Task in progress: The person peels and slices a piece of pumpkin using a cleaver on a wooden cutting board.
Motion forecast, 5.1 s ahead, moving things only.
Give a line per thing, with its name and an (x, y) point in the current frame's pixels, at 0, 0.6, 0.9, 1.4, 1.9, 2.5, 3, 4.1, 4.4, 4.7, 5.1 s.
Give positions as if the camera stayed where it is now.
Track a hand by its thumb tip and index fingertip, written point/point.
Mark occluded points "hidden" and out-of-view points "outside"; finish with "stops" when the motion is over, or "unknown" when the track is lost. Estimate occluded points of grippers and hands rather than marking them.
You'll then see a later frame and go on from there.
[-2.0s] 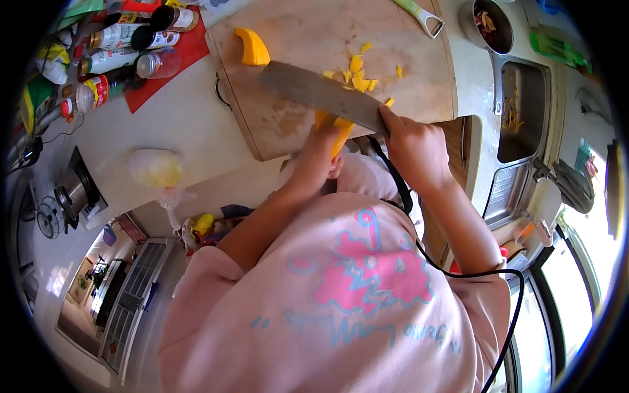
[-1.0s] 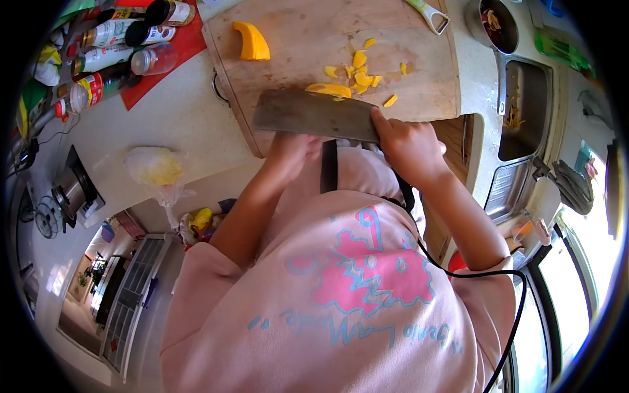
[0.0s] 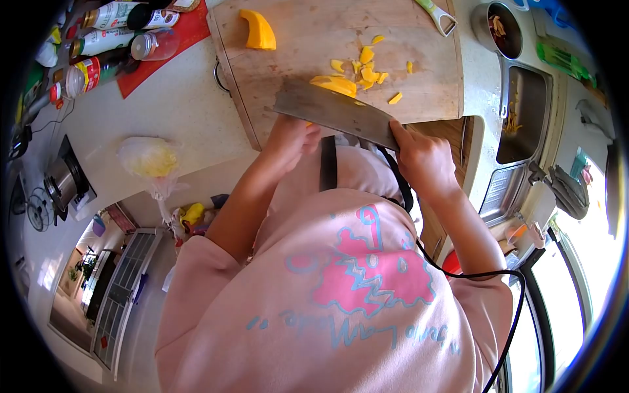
metal cleaver: (336, 111) (313, 102) (296, 96) (303, 100) (326, 116) (320, 116) (304, 106) (294, 99) (303, 104) (307, 105) (291, 93)
left hand: (312, 101)/(307, 122) (313, 100)/(308, 121) (309, 93)/(308, 122) (315, 101)/(315, 119) (325, 126)/(325, 126) (328, 124)/(330, 112) (322, 119)/(323, 109) (334, 120)/(334, 110) (334, 119)/(325, 106) (333, 118)/(322, 105) (337, 118)/(332, 108)
right hand: (403, 147)/(394, 122) (385, 128)/(385, 123) (373, 123)/(372, 118) (379, 128)/(376, 121) (395, 151)/(387, 124) (389, 143)/(382, 116) (377, 127)/(372, 106) (368, 126)/(364, 102) (373, 120)/(361, 95) (375, 115)/(362, 91) (364, 123)/(360, 102)

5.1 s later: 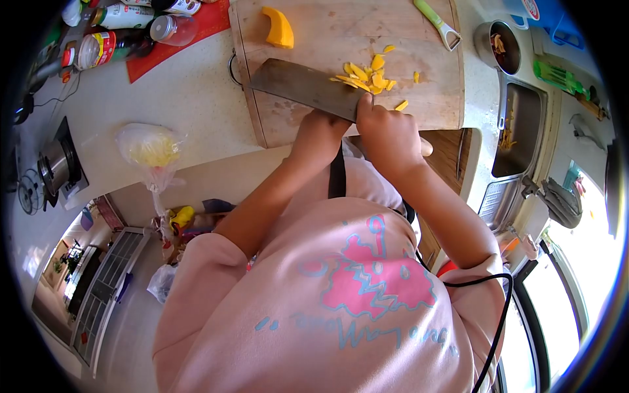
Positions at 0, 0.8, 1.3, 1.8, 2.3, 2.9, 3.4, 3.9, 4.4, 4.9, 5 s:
metal cleaver: (307, 88) (346, 96) (346, 106) (328, 92) (371, 72) (343, 118) (345, 115) (340, 100) (341, 88) (355, 112) (352, 115)
large pumpkin piece: (347, 83) (339, 116) (356, 90) (347, 119) (344, 102) (357, 95) (363, 90) (367, 89) (352, 114) (366, 90) (365, 92)
left hand: (350, 116)/(345, 108) (338, 110)/(335, 115) (336, 115)/(334, 113) (346, 109)/(340, 111) (337, 112)/(331, 107) (336, 125)/(334, 107) (347, 119)/(344, 109) (360, 126)/(352, 108) (372, 118)/(353, 109) (355, 119)/(347, 106) (350, 118)/(346, 105)
right hand: (375, 123)/(372, 103) (404, 136)/(396, 112) (406, 142)/(401, 119) (391, 123)/(391, 116) (407, 112)/(406, 99) (405, 159)/(395, 128) (409, 151)/(401, 123) (402, 136)/(395, 112) (397, 140)/(393, 111) (413, 152)/(403, 125) (410, 154)/(401, 126)

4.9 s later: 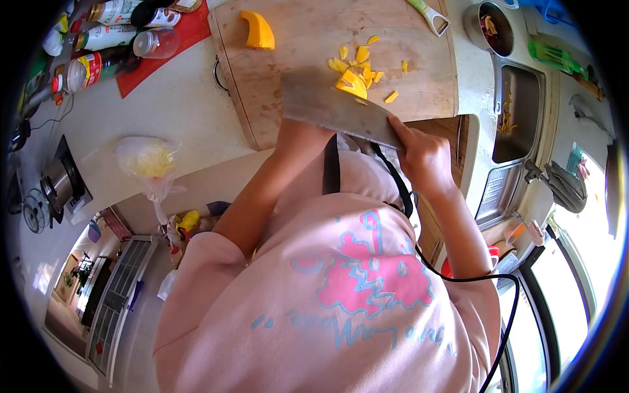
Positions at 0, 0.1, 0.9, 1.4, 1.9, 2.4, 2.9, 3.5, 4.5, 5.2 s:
metal cleaver: (340, 109) (338, 112) (339, 106) (316, 92) (351, 57) (337, 110) (346, 102) (332, 86) (373, 76) (368, 74)
large pumpkin piece: (351, 85) (350, 87) (353, 83) (352, 79) (347, 95) (347, 83) (349, 80) (336, 100) (328, 97) (326, 96)
left hand: (341, 116)/(332, 103) (336, 115)/(332, 102) (343, 117)/(338, 103) (348, 114)/(338, 98) (349, 107)/(331, 98) (327, 111)/(324, 102) (332, 107)/(327, 93) (341, 105)/(326, 91) (322, 111)/(311, 90) (321, 109)/(305, 90)
right hand: (403, 145)/(391, 118) (401, 147)/(389, 119) (403, 138)/(394, 111) (383, 119)/(378, 98) (389, 104)/(390, 105) (404, 139)/(392, 112) (404, 133)/(395, 110) (393, 114)/(384, 98) (389, 120)/(406, 142) (387, 117)/(411, 138)

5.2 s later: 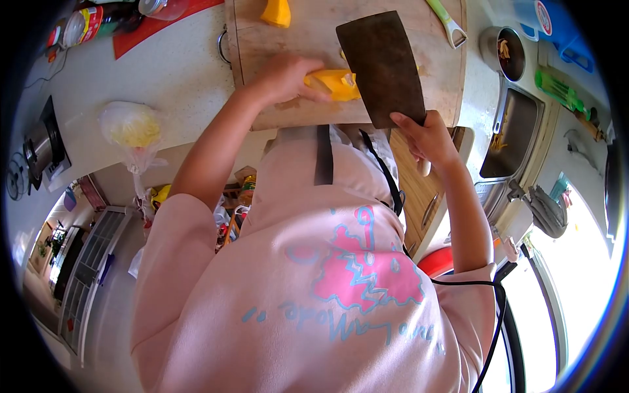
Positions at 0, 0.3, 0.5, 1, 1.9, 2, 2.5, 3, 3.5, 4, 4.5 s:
metal cleaver: (382, 71) (381, 68) (384, 70) (377, 61) (374, 60) (376, 62) (381, 65) (410, 83) (450, 78) (462, 56) (433, 76)
large pumpkin piece: (333, 84) (333, 83) (332, 82) (334, 82) (335, 83) (335, 82) (334, 83) (353, 92) (397, 83) (395, 56) (407, 67)
left hand: (327, 97)/(312, 76) (328, 97)/(315, 75) (329, 97)/(318, 74) (328, 96)/(318, 73) (328, 97)/(320, 69) (329, 97)/(319, 69) (334, 99)/(320, 76) (354, 106)/(344, 83) (396, 97)/(380, 64) (396, 72)/(367, 55) (417, 82)/(382, 70)
right hand: (393, 117)/(414, 142) (391, 113)/(410, 138) (385, 115)/(402, 142) (394, 105)/(414, 126) (396, 100)/(413, 115) (394, 103)/(412, 120) (397, 103)/(422, 122) (427, 120)/(450, 143) (462, 111)/(471, 135) (471, 105)/(462, 106) (457, 117)/(456, 119)

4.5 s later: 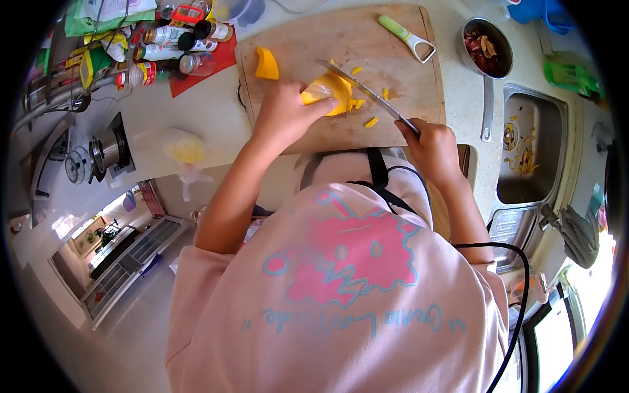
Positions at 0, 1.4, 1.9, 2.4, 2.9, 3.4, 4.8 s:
metal cleaver: (369, 93) (374, 104) (369, 94) (303, 91) (324, 88) (328, 100) (321, 123)
large pumpkin piece: (328, 93) (273, 126) (249, 128) (248, 119) (231, 115) (202, 119) (276, 118)
pile of pumpkin peel scraps: (355, 100) (355, 100) (355, 100) (359, 97) (353, 90) (346, 84) hidden
left hand: (332, 103)/(314, 101) (278, 153)/(259, 140) (240, 143)/(224, 132) (245, 132)/(245, 127) (231, 134)/(229, 120) (202, 145)/(198, 126) (265, 122)/(265, 88)
right hand: (401, 126)/(408, 129) (388, 160)/(402, 186) (388, 136)/(409, 173) (308, 123)/(314, 145) (322, 115)/(322, 141) (321, 120)/(317, 143) (310, 159)/(313, 176)

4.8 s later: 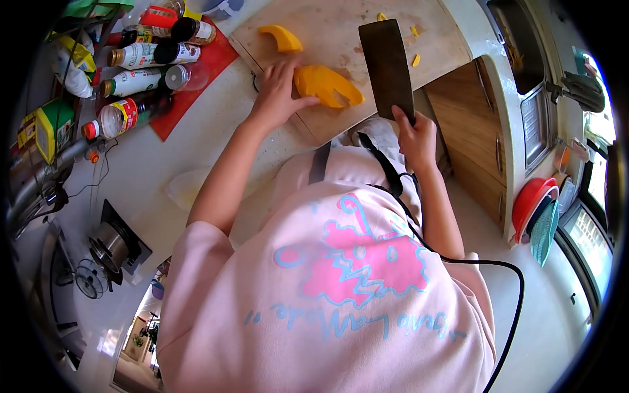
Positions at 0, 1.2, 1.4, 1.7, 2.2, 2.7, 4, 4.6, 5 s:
metal cleaver: (387, 70) (353, 109) (355, 110) (361, 110) (353, 107) (336, 103) (326, 100) (343, 107) (326, 97)
large pumpkin piece: (328, 86) (338, 86) (339, 87) (343, 85) (344, 86) (347, 83) (347, 80) (343, 83) (349, 81)
left hand: (316, 96)/(301, 58) (320, 106)/(324, 110) (322, 104)/(327, 107) (330, 108)/(332, 107) (336, 116)/(331, 109) (342, 110)/(338, 105) (335, 102)/(335, 104) (339, 118)/(333, 108) (338, 109)/(334, 103)
right hand: (395, 110)/(401, 129) (416, 118)/(403, 100) (417, 119)/(405, 98) (421, 115)/(408, 97) (413, 109)/(401, 91) (406, 108)/(393, 88) (395, 108)/(386, 86) (397, 93)/(378, 76) (391, 107)/(383, 84)

